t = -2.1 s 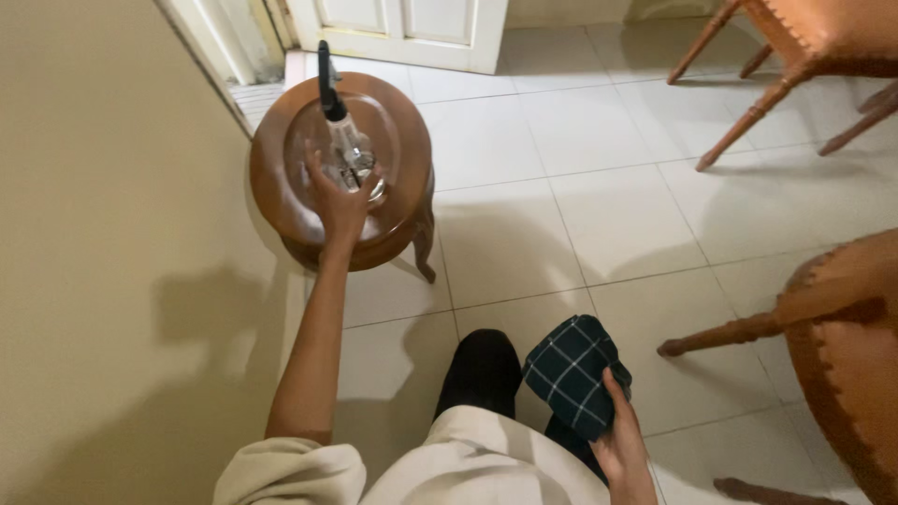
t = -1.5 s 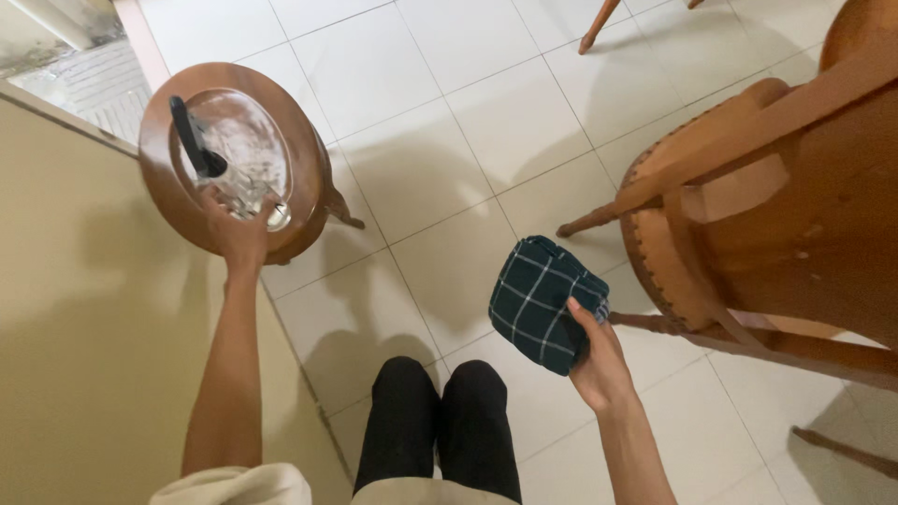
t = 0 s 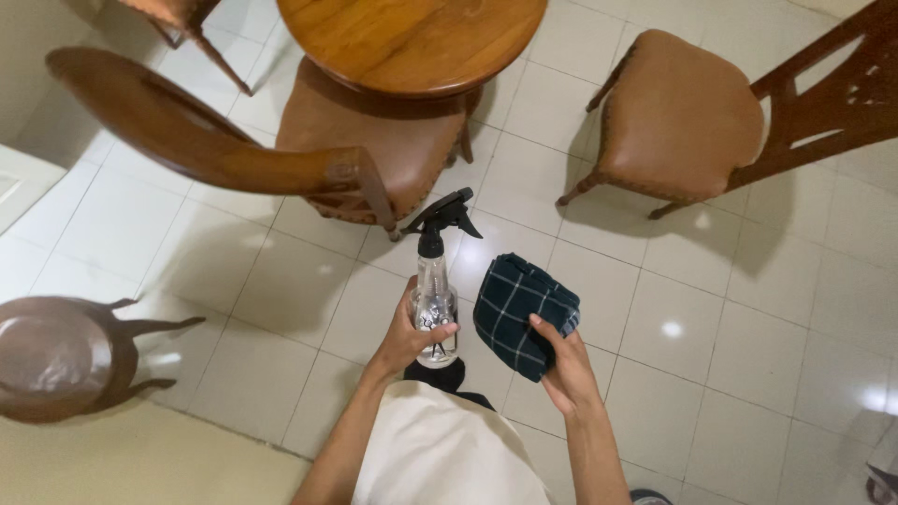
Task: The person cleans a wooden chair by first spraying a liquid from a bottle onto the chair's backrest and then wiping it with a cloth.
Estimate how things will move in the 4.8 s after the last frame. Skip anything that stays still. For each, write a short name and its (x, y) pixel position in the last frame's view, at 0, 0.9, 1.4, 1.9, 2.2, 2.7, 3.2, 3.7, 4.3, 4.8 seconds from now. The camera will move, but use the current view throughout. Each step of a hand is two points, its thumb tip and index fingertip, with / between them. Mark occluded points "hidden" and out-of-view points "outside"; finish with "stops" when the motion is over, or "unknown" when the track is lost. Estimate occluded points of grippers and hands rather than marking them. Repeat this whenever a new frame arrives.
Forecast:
clear spray bottle with black trigger: (435, 288) (610, 112) (633, 79) (491, 58) (438, 45) (417, 34) (410, 40) stops
dark green checked cloth: (523, 313) (663, 147) (711, 65) (541, 70) (475, 60) (454, 53) stops
left hand: (456, 328)/(441, 282) (628, 142)/(608, 113) (659, 102)/(624, 81) (514, 70)/(483, 58) (460, 54)/(432, 42) (432, 44)/(410, 31) (426, 47)/(402, 34) (436, 100)/(414, 92) (618, 114)/(615, 105) (762, 128)/(756, 119)
right hand: (535, 317)/(534, 299) (674, 148)/(664, 146) (724, 62)/(707, 61) (551, 62)/(544, 66) (487, 58)/(484, 60) (494, 74)/(487, 75) (495, 81)/(492, 83) (556, 77)/(549, 77) (702, 73)/(687, 74) (804, 84)/(786, 80)

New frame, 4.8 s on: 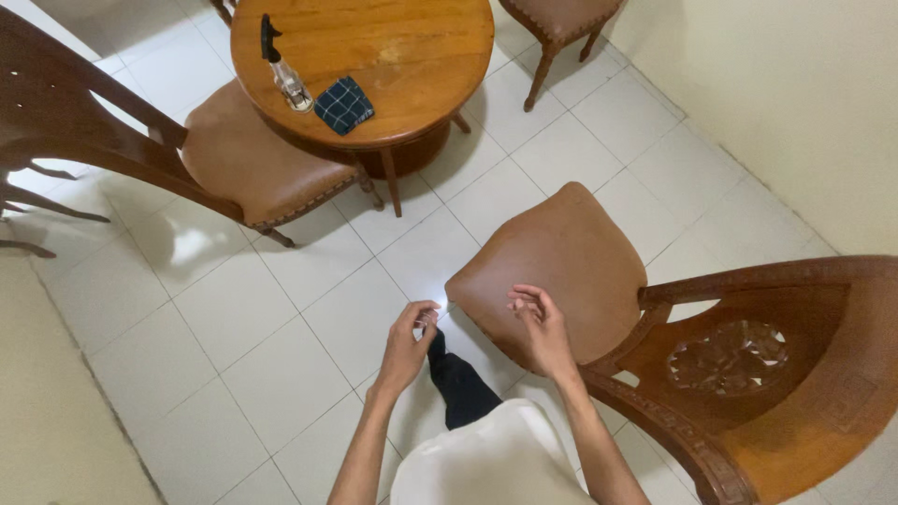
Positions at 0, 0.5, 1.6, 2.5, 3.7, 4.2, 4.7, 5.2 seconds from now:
carved wooden chair with brown seat: (638, 337) (638, 337) (607, 318) (613, 305) (622, 296) (616, 283) (600, 278) (616, 267)
left hand: (433, 319)/(437, 307) (570, 404)/(571, 388) (789, 425)/(756, 405) (768, 384)/(744, 378) (752, 365)/(730, 358) (725, 340)/(700, 341) (674, 331)/(653, 329) (713, 311)/(682, 305)
right hand: (519, 302)/(515, 289) (691, 419)/(679, 389) (864, 370)/(837, 364) (875, 334)/(816, 329) (848, 316)/(795, 312) (835, 296)/(776, 294) (780, 291)/(731, 287) (804, 265)/(755, 266)

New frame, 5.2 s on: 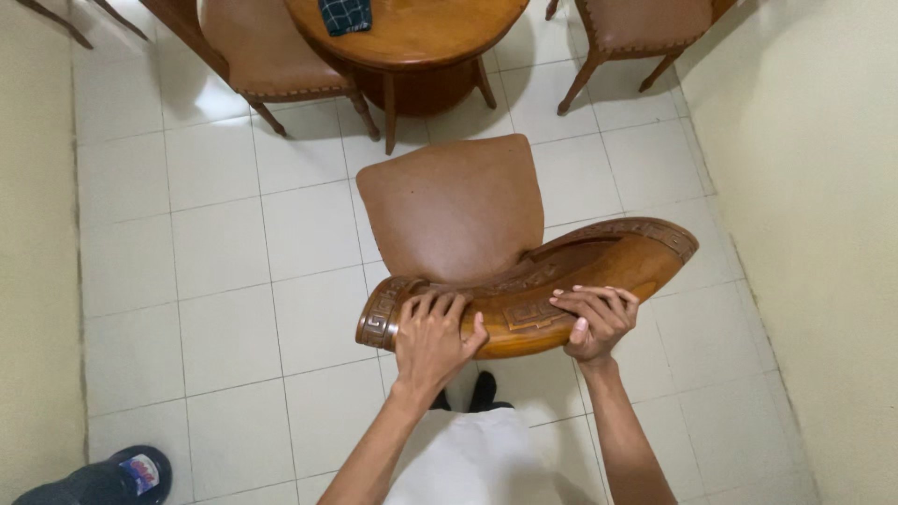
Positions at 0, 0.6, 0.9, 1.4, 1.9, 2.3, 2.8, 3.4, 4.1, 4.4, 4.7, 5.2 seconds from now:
carved wooden chair with brown seat: (480, 260) (488, 233) (471, 215) (470, 185) (458, 162) (457, 158) (470, 169) (465, 187) stops
left hand: (476, 313)/(460, 298) (509, 278)/(490, 265) (462, 243)/(451, 237) (474, 206)/(460, 199) (442, 162)/(433, 162) (431, 148)/(423, 151) (385, 182)/(396, 164) (252, 101)/(268, 95) outside outside outside outside
right hand: (580, 312)/(555, 299) (615, 258)/(579, 252) (568, 241)/(541, 235) (573, 184)/(547, 186) (537, 152)/(517, 151) (526, 139)/(510, 141) (530, 148)/(520, 147) (316, 80)/(316, 72) outside outside outside outside

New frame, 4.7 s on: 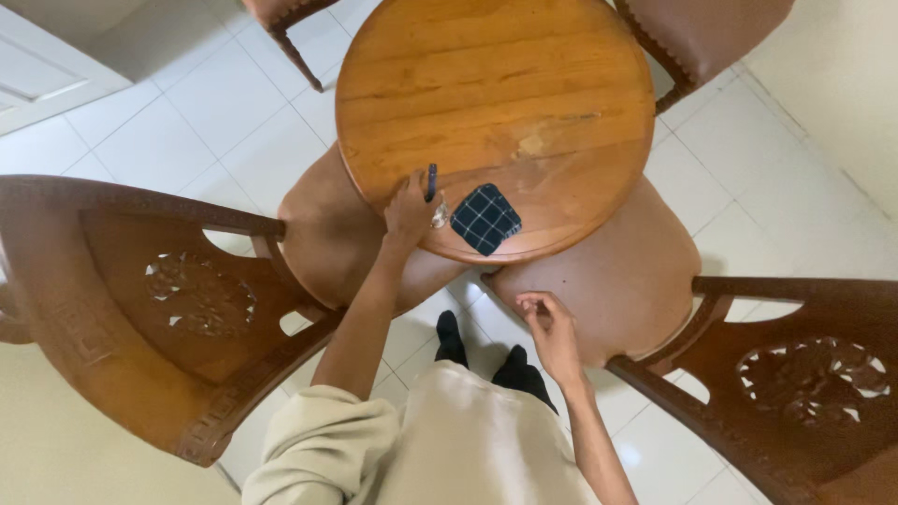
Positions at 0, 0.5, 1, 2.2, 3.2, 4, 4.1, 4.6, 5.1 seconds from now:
clear spray bottle with black trigger: (435, 203) (442, 226) (574, 349) (677, 452) (671, 369) (624, 363) (621, 372) (613, 399) (589, 401)
left hand: (441, 195)/(422, 177) (444, 223)/(438, 215) (618, 348)/(616, 327) outside/(783, 504) (808, 385)/(787, 371) (726, 371)/(718, 363) (723, 384)/(716, 369) (718, 424)/(698, 413) (683, 422)/(670, 411)
right hand: (528, 305)/(523, 299) (549, 325)/(548, 310) (570, 388)/(602, 345) outside outside outside outside stops

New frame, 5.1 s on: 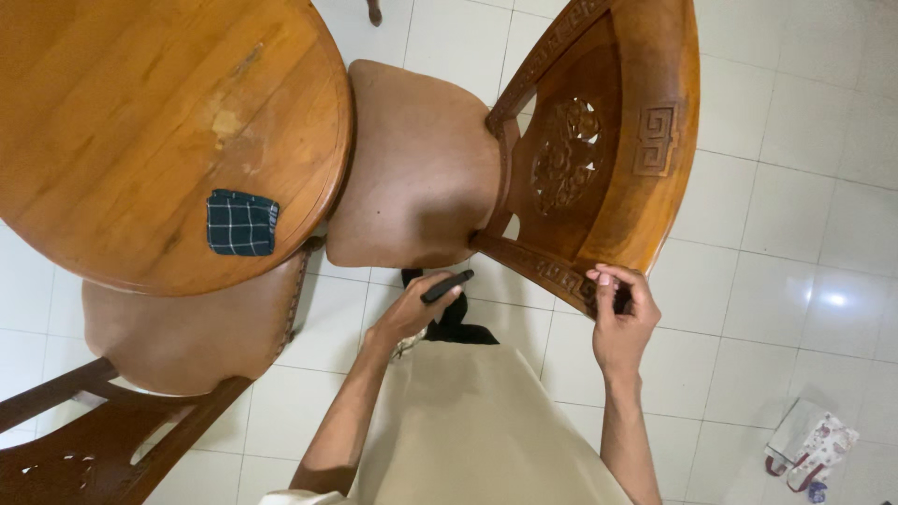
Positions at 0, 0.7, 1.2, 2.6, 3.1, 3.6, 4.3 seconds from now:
clear spray bottle with black trigger: (428, 309) (417, 266) (411, 251) (318, 252) (257, 180) (253, 168) (250, 162)
dark green checked cloth: (241, 223) (241, 223) (241, 223) (241, 223) (238, 216) (278, 227) (293, 238)
left hand: (460, 287)/(459, 280) (441, 237)/(429, 228) (436, 214)/(426, 211) (325, 238)/(298, 210) (264, 237)/(217, 211) (278, 249)/(237, 248) (286, 253)/(280, 239)
right hand: (603, 274)/(601, 269) (592, 274)/(591, 272) (587, 269)/(585, 264) (327, 252)/(324, 240) (262, 195)/(253, 174) (258, 182)/(254, 151) (307, 229)/(330, 224)

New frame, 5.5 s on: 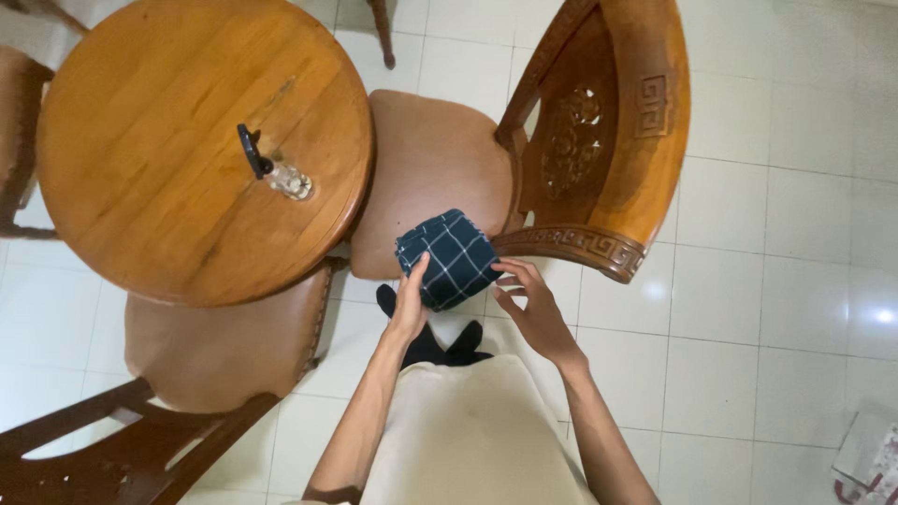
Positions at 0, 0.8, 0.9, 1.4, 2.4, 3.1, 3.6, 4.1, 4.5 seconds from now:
dark green checked cloth: (448, 260) (623, 227) (636, 229) (650, 231) (649, 244) (661, 175) (654, 224) (658, 236) (671, 182)
left hand: (422, 258)/(427, 248) (619, 282)/(620, 213) (641, 307)/(636, 219) (650, 257)/(649, 205) (647, 271)/(647, 214) (662, 192)/(644, 137) (644, 241)/(629, 189) (655, 262)/(647, 201) (670, 209)/(654, 149)
right hand: (493, 289)/(495, 264) (671, 237)/(675, 223) (676, 228)/(665, 212) (668, 225)/(653, 210) (651, 224)/(637, 212) (656, 230)/(641, 221) (654, 234)/(639, 222) (655, 233)/(638, 225) (667, 194)/(653, 198)

